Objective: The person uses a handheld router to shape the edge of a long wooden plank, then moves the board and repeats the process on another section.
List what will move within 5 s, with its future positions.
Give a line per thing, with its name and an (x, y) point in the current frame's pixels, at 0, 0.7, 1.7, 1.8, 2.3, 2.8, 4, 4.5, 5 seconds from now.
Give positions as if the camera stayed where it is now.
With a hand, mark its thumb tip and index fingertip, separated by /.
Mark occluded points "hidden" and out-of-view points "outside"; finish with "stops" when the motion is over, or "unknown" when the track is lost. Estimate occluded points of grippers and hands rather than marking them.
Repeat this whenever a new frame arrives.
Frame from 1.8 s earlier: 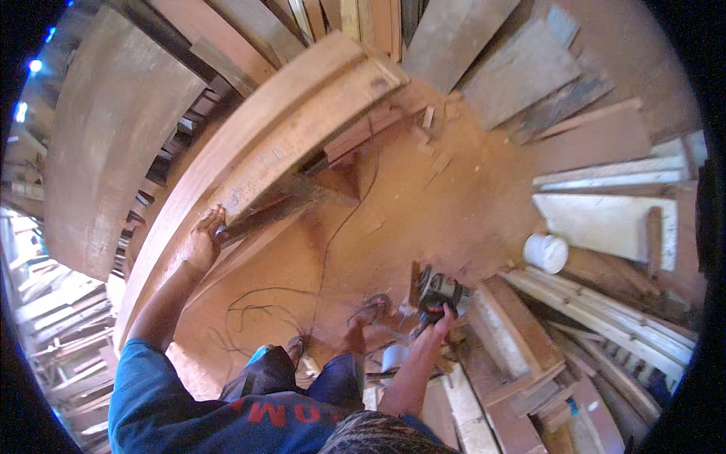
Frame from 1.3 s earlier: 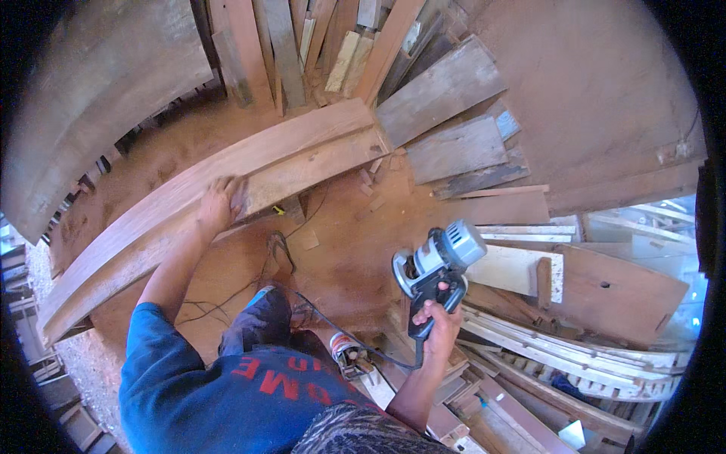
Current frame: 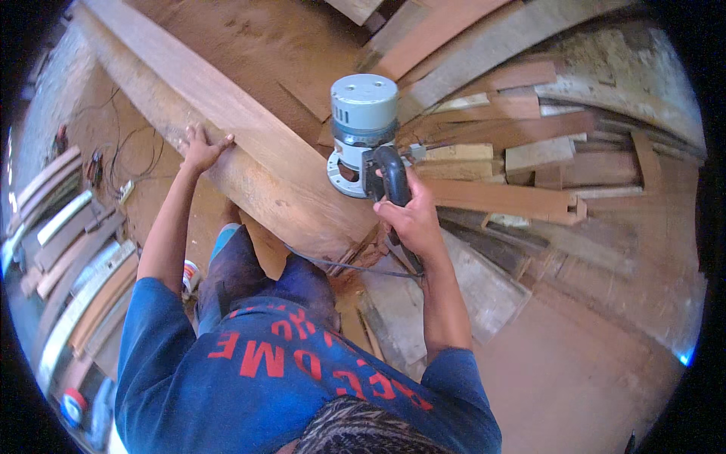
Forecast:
grey handheld router with cord: (365, 136) (370, 161) (364, 179) (363, 178) (348, 163) (323, 136) (314, 117) (301, 108) (287, 95)
long reddish wooden plank: (221, 100) (238, 114) (232, 106) (233, 106) (231, 106) (222, 97) (199, 80) (199, 80) (195, 69)
left hand: (226, 136)/(197, 118) (225, 133)/(201, 115) (231, 136)/(204, 119) (231, 136)/(205, 119) (234, 137)/(209, 120) (238, 139)/(212, 121) (381, 282)/(387, 272) (245, 216)/(250, 208) (177, 80)/(167, 77)
right hand: (378, 205)/(381, 177) (400, 215)/(401, 200) (393, 236)/(390, 220) (389, 232)/(387, 214) (381, 218)/(379, 205) (354, 197)/(352, 184) (339, 177)/(339, 165) (328, 169)/(329, 158) (314, 152)/(315, 139)

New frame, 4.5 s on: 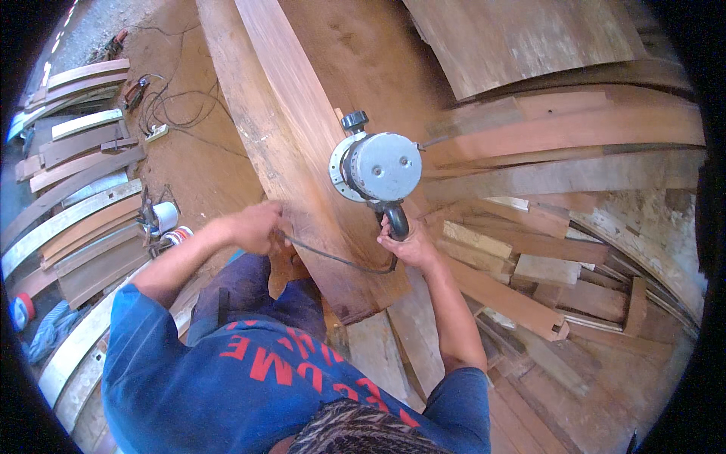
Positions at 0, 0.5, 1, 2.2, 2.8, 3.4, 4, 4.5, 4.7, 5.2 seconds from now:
grey handheld router with cord: (379, 169) (369, 147) (352, 118) (326, 59) (315, 32) (300, 9) outside outside outside outside
long reddish wooden plank: (301, 96) (288, 68) (282, 61) (279, 49) (271, 34) (267, 21) (258, 25) (258, 21) (257, 12) outside
left hand: (287, 250)/(294, 243) (263, 67)/(253, 55) (268, 72)/(252, 49) (257, 43)/(238, 30) (252, 24)/(242, 16) (251, 25)/(241, 21) (250, 28)/(241, 22) (251, 34)/(245, 20) (239, 18)/(231, 9) outside
right hand: (380, 240)/(385, 229) (373, 217)/(379, 205) (357, 190)/(362, 178) (325, 121)/(331, 109) (314, 90)/(316, 77) (297, 60)/(304, 50) (283, 33)/(290, 24) (276, 17)/(281, 7) (273, 12)/(280, 4) outside

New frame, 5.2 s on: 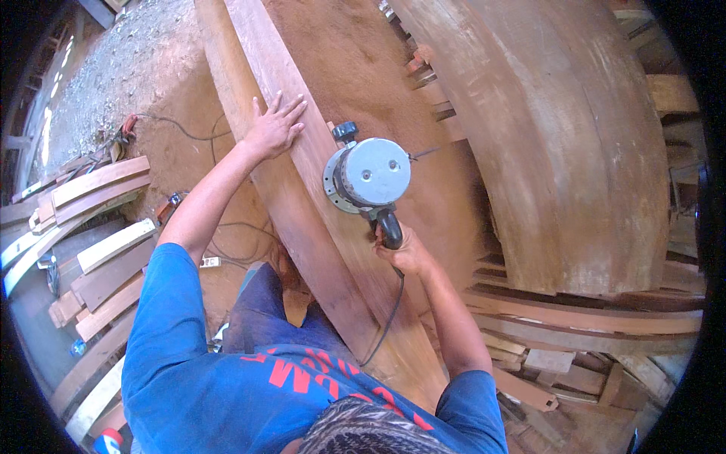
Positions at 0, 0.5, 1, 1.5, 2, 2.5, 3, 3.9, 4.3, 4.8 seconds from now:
grey handheld router with cord: (370, 177) (354, 153) (344, 125) (335, 100) (325, 74) (315, 51) (302, 29) (287, 2) outside outside
long reddish wooden plank: (331, 199) (313, 168) (296, 133) (292, 114) (287, 96) (288, 94) (279, 66) (266, 34) stops
left hand: (300, 127)/(303, 103) (279, 109)/(278, 83) (253, 62)/(249, 44) (242, 45)/(232, 28) (260, 61)/(268, 36) (243, 36)/(235, 24) (248, 35)/(239, 21) (245, 22)/(239, 13) outside outside
right hand: (378, 251)/(380, 236) (365, 231)/(361, 211) (349, 199)/(351, 182) (336, 166)/(341, 152) (327, 132)/(331, 121) (313, 103)/(318, 93) (301, 77)/(306, 65) (284, 41)/(290, 32) (282, 33)/(287, 26) (276, 23)/(280, 17)

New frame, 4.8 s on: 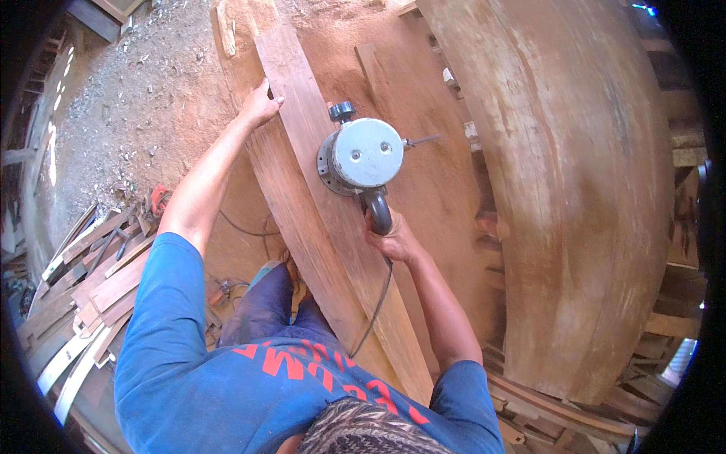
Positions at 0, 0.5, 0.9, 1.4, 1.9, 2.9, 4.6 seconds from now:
grey handheld router with cord: (362, 159) (348, 118) (339, 92) (344, 63) (451, 299) (252, 396) (263, 401)
long reddish wooden plank: (349, 227) (346, 215) (343, 201) (328, 172) (361, 228) (394, 363) (331, 326)
left hand: (281, 98)/(262, 77) (285, 105)/(267, 82) (287, 109)/(270, 85) (289, 109)/(272, 86) (370, 190)/(385, 165) (326, 247)/(328, 236) (282, 263)/(318, 257)
right hand: (366, 236)/(370, 223) (353, 195)/(357, 181) (342, 166)/(347, 154) (341, 122)/(349, 110) (403, 325)/(419, 320) (231, 389)/(236, 393) (238, 399)/(247, 403)

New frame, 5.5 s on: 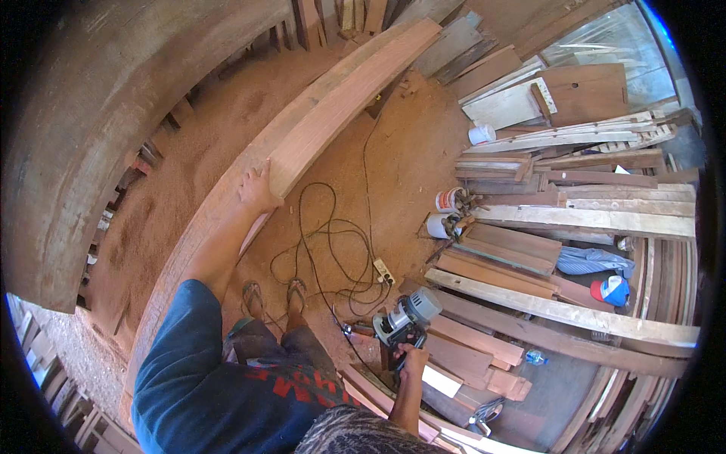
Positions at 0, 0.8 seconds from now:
grey handheld router with cord: (407, 319) (393, 278)
right hand: (403, 344)/(410, 336) (392, 311)/(399, 301)

